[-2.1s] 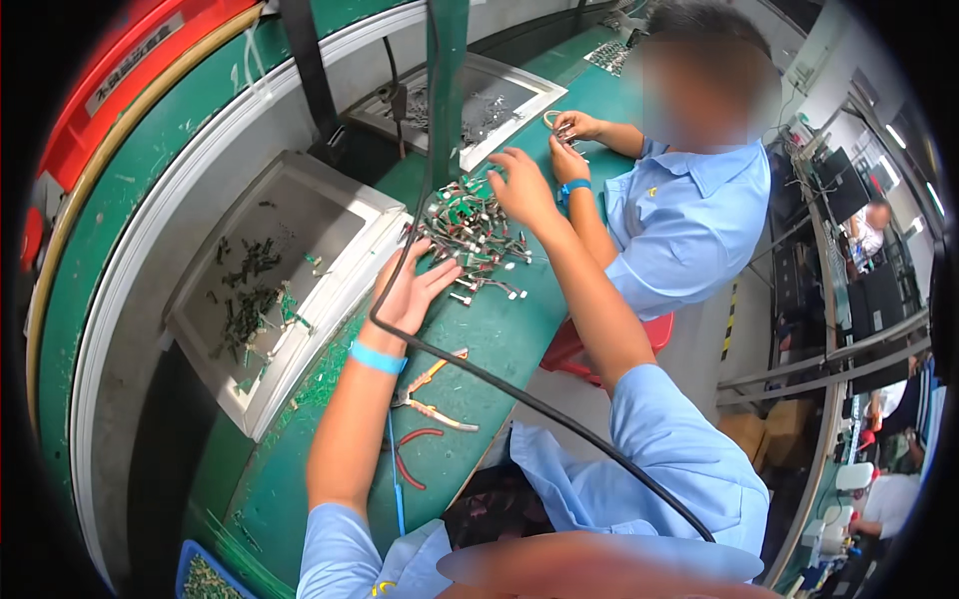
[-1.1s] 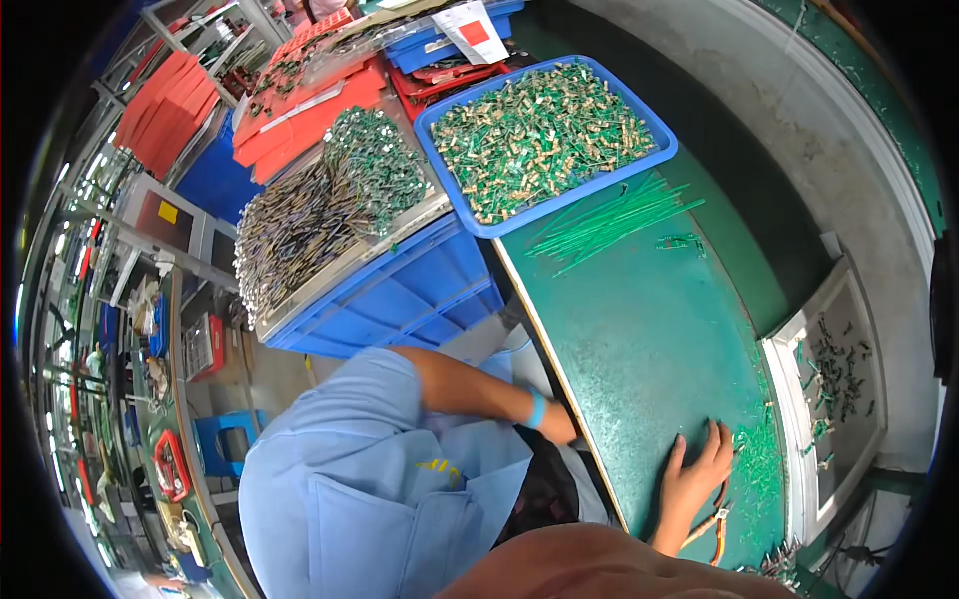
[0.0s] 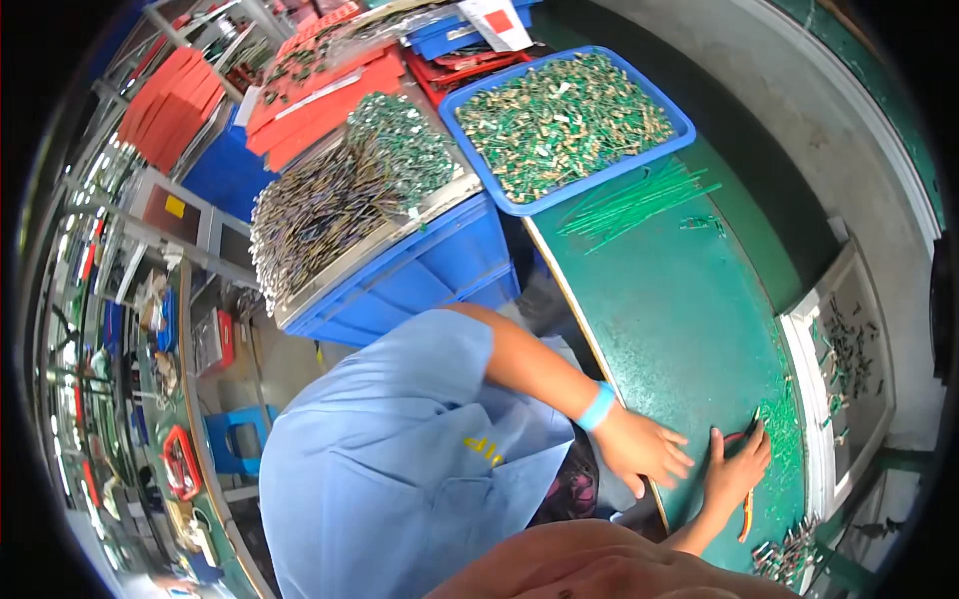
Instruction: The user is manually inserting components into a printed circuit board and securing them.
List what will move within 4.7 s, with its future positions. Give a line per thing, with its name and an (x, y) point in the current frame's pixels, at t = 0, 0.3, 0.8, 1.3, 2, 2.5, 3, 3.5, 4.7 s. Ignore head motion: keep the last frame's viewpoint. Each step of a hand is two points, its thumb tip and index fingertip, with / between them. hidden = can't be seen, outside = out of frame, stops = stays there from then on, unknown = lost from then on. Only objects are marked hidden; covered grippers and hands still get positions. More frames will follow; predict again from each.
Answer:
red-handled pliers: (745, 431) (748, 433) (748, 433) (748, 433) (698, 436) (709, 435) (674, 456) (693, 457) (739, 451)
left hand: (640, 489)/(674, 483) (711, 491)/(728, 491) (685, 554)/(779, 490) (647, 462)/(667, 467) (677, 466)/(698, 458) (590, 469)/(601, 478) (579, 440)/(595, 443) (583, 455)/(594, 456) (626, 452)/(633, 457)
right hand: (729, 439)/(759, 427) (773, 430)/(801, 422) (748, 524)/(784, 476) (729, 487)/(748, 486) (656, 466)/(694, 448) (670, 463)/(698, 444) (635, 493)/(666, 468) (646, 494)/(678, 467) (706, 482)/(730, 458)

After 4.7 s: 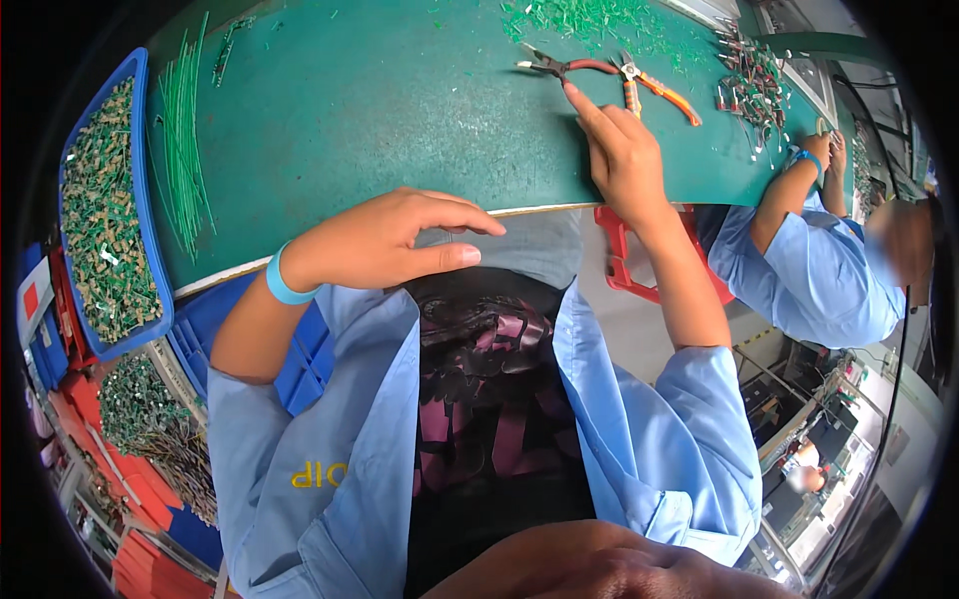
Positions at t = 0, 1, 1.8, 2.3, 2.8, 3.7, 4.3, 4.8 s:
red-handled pliers: (563, 69) outside outside outside outside (428, 18) (417, 21) (414, 22)
left hand: (471, 257)/(489, 235) (433, 85)/(447, 66) outside (448, 18)/(451, 2) (386, 29)/(398, 20) (403, 48)/(427, 38) (430, 57)/(449, 49) (433, 57)/(447, 55)
right hand: (585, 129)/(567, 86) (550, 25)/outside (487, 1)/outside outside/(493, 5) (396, 47)/outside (418, 35)/(394, 42) (408, 36)/(398, 56) (406, 40)/(382, 55)

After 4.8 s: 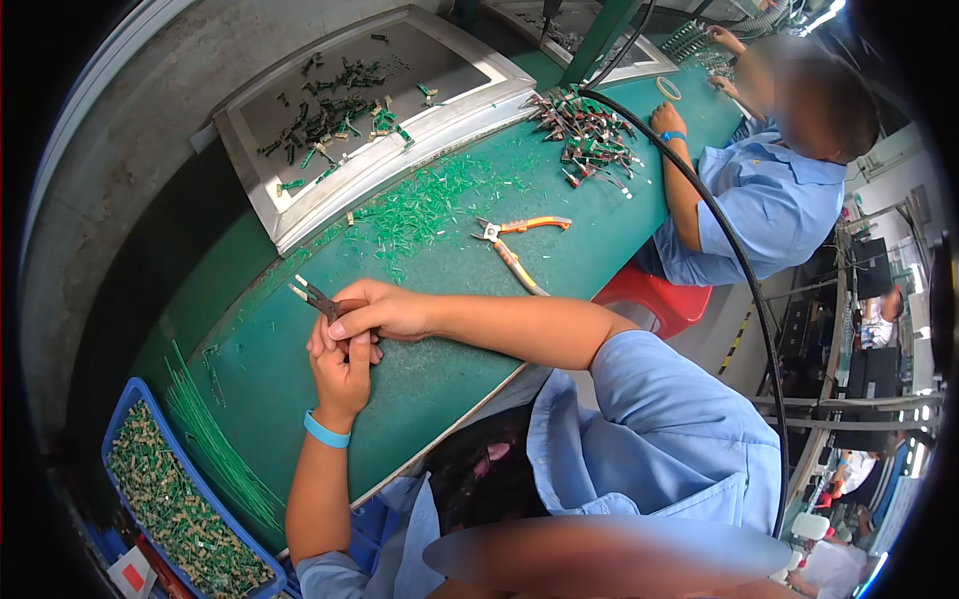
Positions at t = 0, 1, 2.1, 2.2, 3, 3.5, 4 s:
red-handled pliers: (330, 308) (287, 312) (249, 428) (252, 441) (245, 457) (388, 338) (432, 295)
green circuit board panel with wires: hidden hidden (540, 204) (541, 198) (327, 392) (319, 378) (353, 377)
left hand: (359, 327)/(367, 315) (310, 343)/(339, 344) (322, 462)/(322, 446) (325, 477)/(325, 455) (290, 513)/(283, 510) (453, 455)/(447, 441) (343, 317)/(307, 282)
right hand: (334, 332)/(326, 347) (379, 254)/(365, 222) (513, 213)/(519, 135) (525, 214)/(514, 130) (385, 404)/(317, 416) (382, 353)/(348, 364) (426, 327)/(417, 321)

